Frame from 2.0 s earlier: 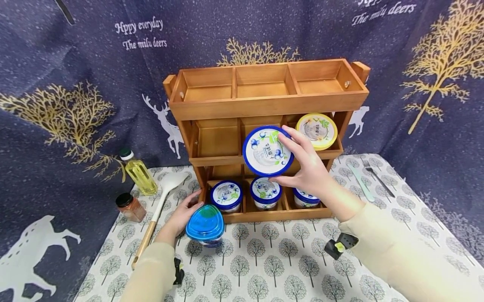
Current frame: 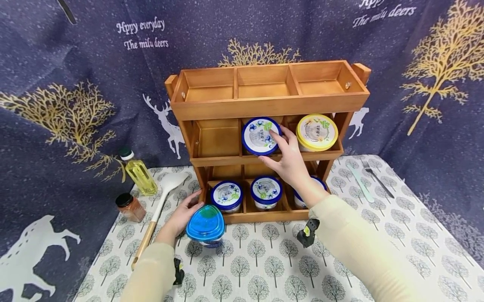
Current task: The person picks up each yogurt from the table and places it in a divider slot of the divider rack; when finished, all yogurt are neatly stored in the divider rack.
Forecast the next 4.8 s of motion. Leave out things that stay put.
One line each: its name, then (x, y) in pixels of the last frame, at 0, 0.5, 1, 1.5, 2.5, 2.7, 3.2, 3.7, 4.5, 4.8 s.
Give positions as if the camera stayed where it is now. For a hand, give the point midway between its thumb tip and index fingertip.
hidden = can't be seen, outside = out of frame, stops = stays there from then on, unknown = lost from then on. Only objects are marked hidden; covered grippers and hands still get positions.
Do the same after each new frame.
right hand: (264, 145) (267, 144) (271, 148) (270, 167) (209, 220) (207, 221) (201, 225) (211, 223) (205, 228) (207, 228)

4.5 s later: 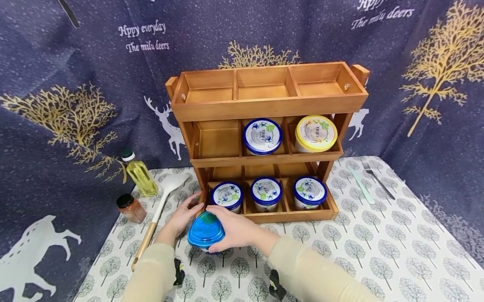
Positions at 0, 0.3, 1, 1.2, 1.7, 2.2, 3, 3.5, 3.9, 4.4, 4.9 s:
yogurt cup with triangular blue lid: (206, 232) (206, 231) (216, 229) (216, 230) (216, 233) (215, 233) (215, 233) (213, 210) (214, 181) (213, 153) (213, 147)
right hand: (205, 228) (207, 228) (214, 228) (215, 228) (214, 231) (214, 231) (213, 230) (213, 211) (216, 183) (214, 157) (212, 151)

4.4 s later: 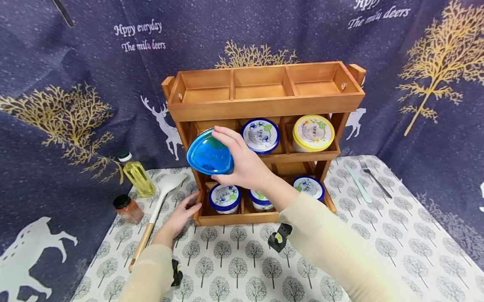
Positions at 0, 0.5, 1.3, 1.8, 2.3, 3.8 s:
yogurt cup with triangular blue lid: (210, 153) (210, 147) (209, 143) (211, 142) stops
right hand: (211, 157) (209, 151) (207, 151) (211, 147) (219, 140) (240, 151)

